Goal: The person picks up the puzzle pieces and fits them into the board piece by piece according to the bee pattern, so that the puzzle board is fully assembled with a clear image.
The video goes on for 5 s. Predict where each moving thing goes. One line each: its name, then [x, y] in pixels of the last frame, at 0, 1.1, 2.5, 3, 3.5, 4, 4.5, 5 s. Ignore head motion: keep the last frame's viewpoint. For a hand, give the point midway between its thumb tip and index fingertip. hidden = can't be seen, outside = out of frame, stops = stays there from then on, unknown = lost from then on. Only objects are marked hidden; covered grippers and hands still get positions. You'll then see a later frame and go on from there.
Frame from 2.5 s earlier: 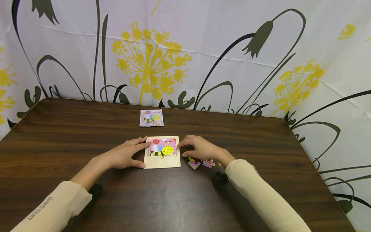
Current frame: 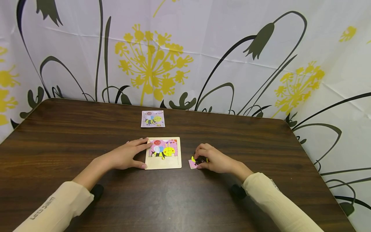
pink corner puzzle piece with bee tail: [194, 164] [193, 163] [169, 155] [157, 159] [153, 161] stops
right hand: [189, 163] [189, 162] [166, 155] [155, 159] [150, 160] stops

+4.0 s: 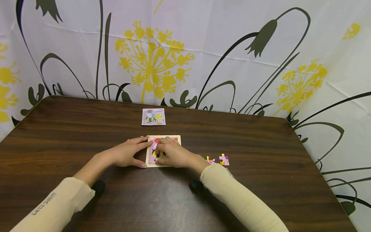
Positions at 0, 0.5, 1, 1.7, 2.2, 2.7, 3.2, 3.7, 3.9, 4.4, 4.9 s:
right hand: [150, 158] [149, 158] [149, 157] [149, 156] [160, 153] [183, 152] [200, 157] [204, 164] stops

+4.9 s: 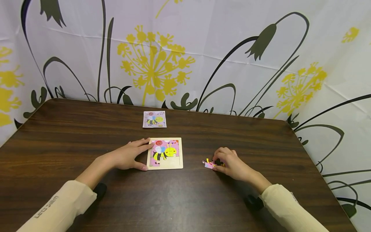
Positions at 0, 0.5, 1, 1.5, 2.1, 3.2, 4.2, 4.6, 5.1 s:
pink edge puzzle piece with bee belly: [209, 164] [209, 163] [209, 163] [208, 162] [198, 155] [165, 159] [164, 161] stops
right hand: [205, 165] [204, 163] [204, 163] [204, 162] [195, 155] [163, 160] [160, 160] stops

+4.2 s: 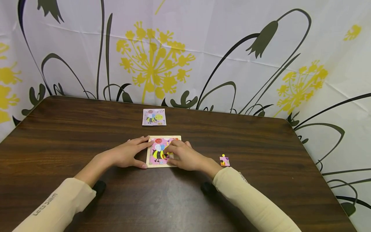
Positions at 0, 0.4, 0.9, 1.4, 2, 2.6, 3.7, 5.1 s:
pink corner puzzle piece with yellow tab and orange label: [224, 161] [224, 161] [224, 161] [224, 161] [224, 161] [224, 161] [224, 161] [209, 158]
right hand: [160, 158] [158, 160] [159, 160] [173, 153] [205, 150] [218, 161] [219, 162] [204, 159]

